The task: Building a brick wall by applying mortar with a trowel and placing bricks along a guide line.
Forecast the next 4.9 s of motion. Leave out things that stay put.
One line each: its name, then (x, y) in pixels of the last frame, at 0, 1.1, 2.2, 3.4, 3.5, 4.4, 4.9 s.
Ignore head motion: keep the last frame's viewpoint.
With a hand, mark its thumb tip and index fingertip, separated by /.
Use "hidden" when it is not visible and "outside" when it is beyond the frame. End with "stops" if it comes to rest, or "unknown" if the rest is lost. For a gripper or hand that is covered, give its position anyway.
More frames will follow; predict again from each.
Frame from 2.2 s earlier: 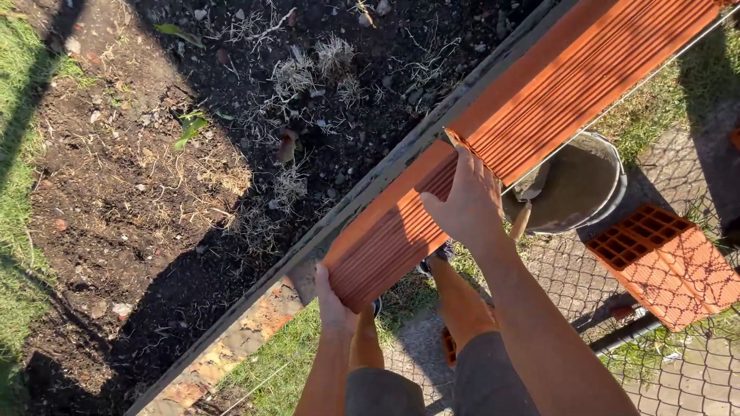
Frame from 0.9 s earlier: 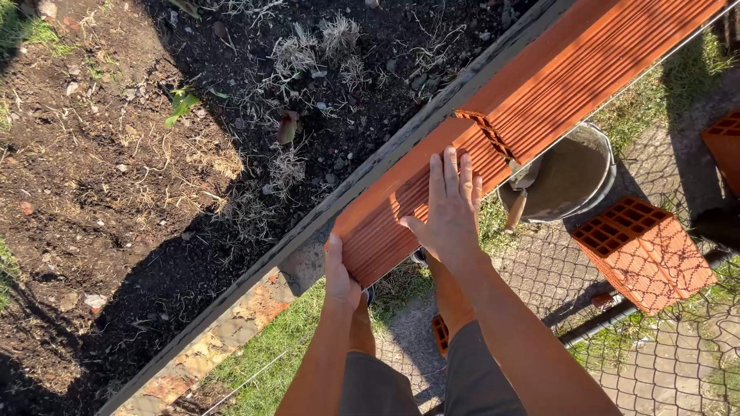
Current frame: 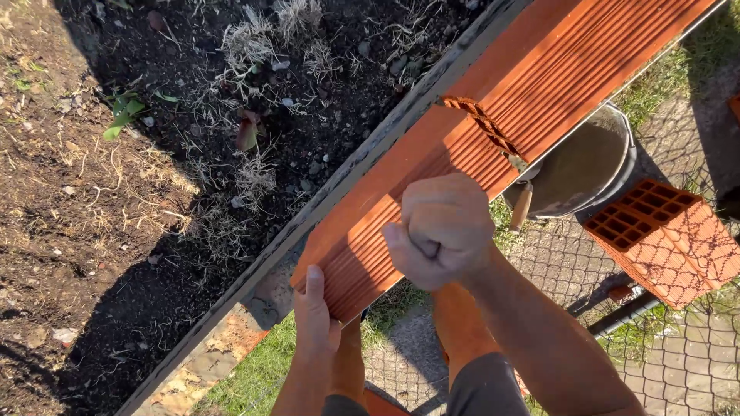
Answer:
steel trowel with wooden handle: (528, 179) (528, 179) (528, 179) (466, 208) (444, 200) (506, 328) (602, 252)
left hand: (316, 275)/(334, 268) (357, 287)/(292, 242) (377, 290)/(335, 231) (377, 292)/(337, 224) (372, 291)/(332, 227) (369, 300)/(332, 236) (370, 293)/(332, 230)
right hand: (391, 210)/(433, 237) (371, 189)/(400, 204) (510, 245)/(526, 230) (428, 235)/(414, 245) (407, 231)/(399, 244) (467, 393)/(444, 390) (543, 270)/(526, 276)

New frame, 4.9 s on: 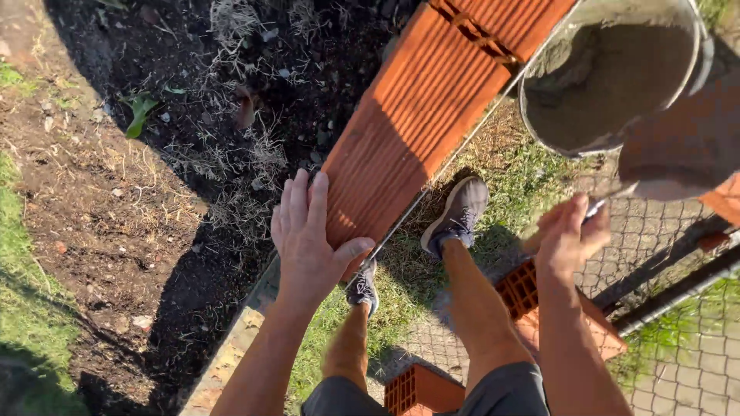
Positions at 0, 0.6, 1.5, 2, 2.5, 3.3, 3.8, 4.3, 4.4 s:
steel trowel with wooden handle: (671, 162) (463, 290) outside (304, 47) (313, 64) (296, 117) (251, 194) outside outside
left hand: (371, 242)/(320, 178) (366, 290)/(323, 251) (356, 303)/(332, 259) (366, 314)/(333, 256) (364, 314)/(332, 257) (360, 310)/(335, 257) (365, 313)/(338, 256) (361, 306)/(334, 248) (358, 303)/(338, 244)
right hand: (588, 197)/(569, 210) (452, 269)/(461, 252) outside (350, 26)/outside (360, 36)/(378, 5) (341, 94)/(371, 55) (306, 154)/(327, 134) outside outside

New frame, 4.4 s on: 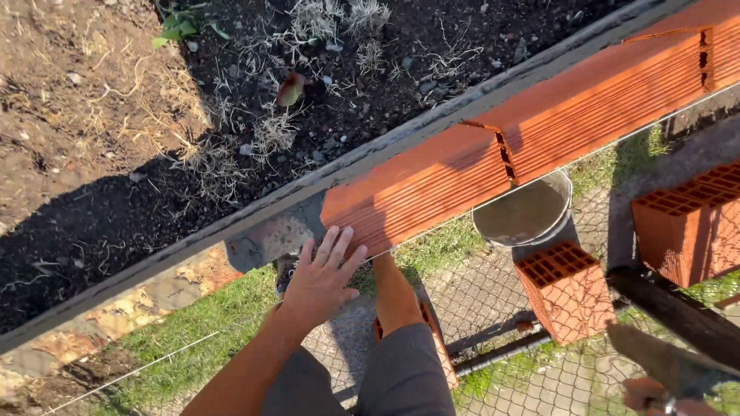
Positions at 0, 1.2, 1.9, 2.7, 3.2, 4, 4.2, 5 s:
steel trowel with wooden handle: (676, 367) (357, 239) (353, 225) (422, 276) (417, 265) (527, 284) (600, 241) (588, 194)
left hand: (360, 294)/(365, 249) (317, 269)/(348, 249) (314, 270)/(350, 248) (289, 271)/(342, 256) (306, 273)/(340, 256) (410, 244)/(419, 200) (429, 236)/(439, 196) (428, 233)/(439, 195)
right hand: (626, 354)/(592, 357) (340, 300)/(345, 301) (339, 292)/(349, 284) (377, 286)/(377, 281) (345, 262)/(353, 254) (462, 265)/(461, 254) (530, 246)/(528, 235) (520, 195)/(521, 182)

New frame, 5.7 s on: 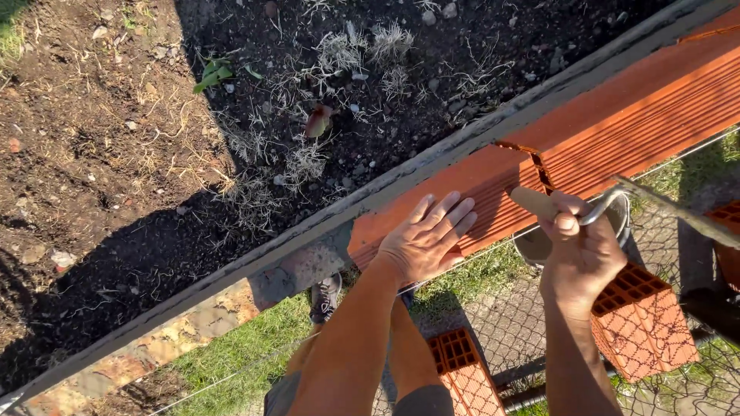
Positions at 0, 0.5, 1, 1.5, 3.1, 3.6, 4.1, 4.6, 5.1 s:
steel trowel with wooden handle: (653, 202) (552, 54) (491, 107) (477, 116) hidden hidden (524, 77) (499, 132) (483, 131)
left hand: (465, 255)/(474, 211) (454, 257)/(465, 221) (415, 262)/(428, 235) (413, 263)/(425, 236) (402, 279)/(414, 252) (400, 275)/(409, 249) (405, 265)/(406, 239) stops
right hand: (564, 211)/(573, 200) (621, 90)/(628, 98) (534, 113)/(549, 117) (516, 121)/(545, 124) unknown

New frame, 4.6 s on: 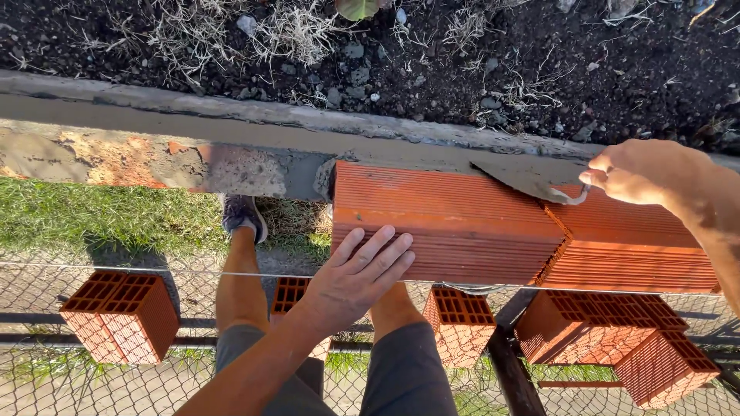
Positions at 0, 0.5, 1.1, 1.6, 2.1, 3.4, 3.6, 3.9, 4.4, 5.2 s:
steel trowel with wooden handle: (538, 187) (528, 178) (519, 174) (413, 160) (436, 168) (572, 202) (573, 187) (540, 193) (499, 181) (500, 188)
right hand: (589, 171)/(594, 171) (576, 168)/(584, 171) (571, 157)/(587, 165) (442, 145)/(453, 149) (458, 147)/(482, 160) (618, 194)/(637, 208) (621, 181)/(643, 201) (581, 194)/(595, 188) (533, 172)/(544, 184) (538, 183)/(556, 193)

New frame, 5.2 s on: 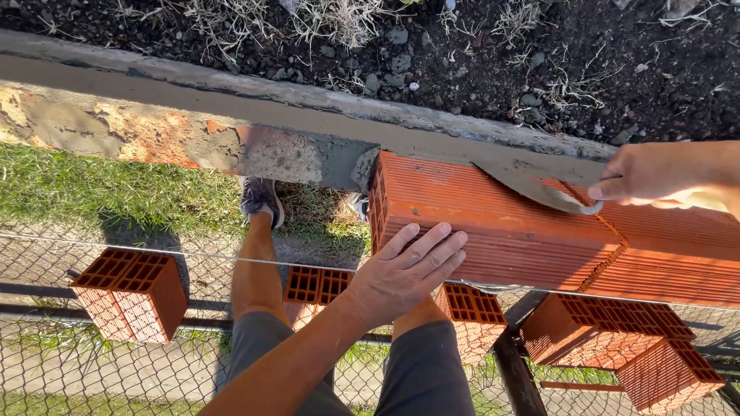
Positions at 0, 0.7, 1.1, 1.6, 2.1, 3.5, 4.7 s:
steel trowel with wooden handle: (546, 193) (607, 203) (593, 179) (542, 316) outside (322, 204) (328, 187)
left hand: (435, 267)/(464, 252) (436, 267)/(466, 252) (437, 267)/(469, 252) (436, 269)/(459, 252) (270, 287)/(281, 276) (260, 270)/(278, 242) (226, 253)/(242, 232)
right hand: (590, 191)/(605, 202) (652, 204)/(674, 219) (632, 184)/(640, 207) unknown

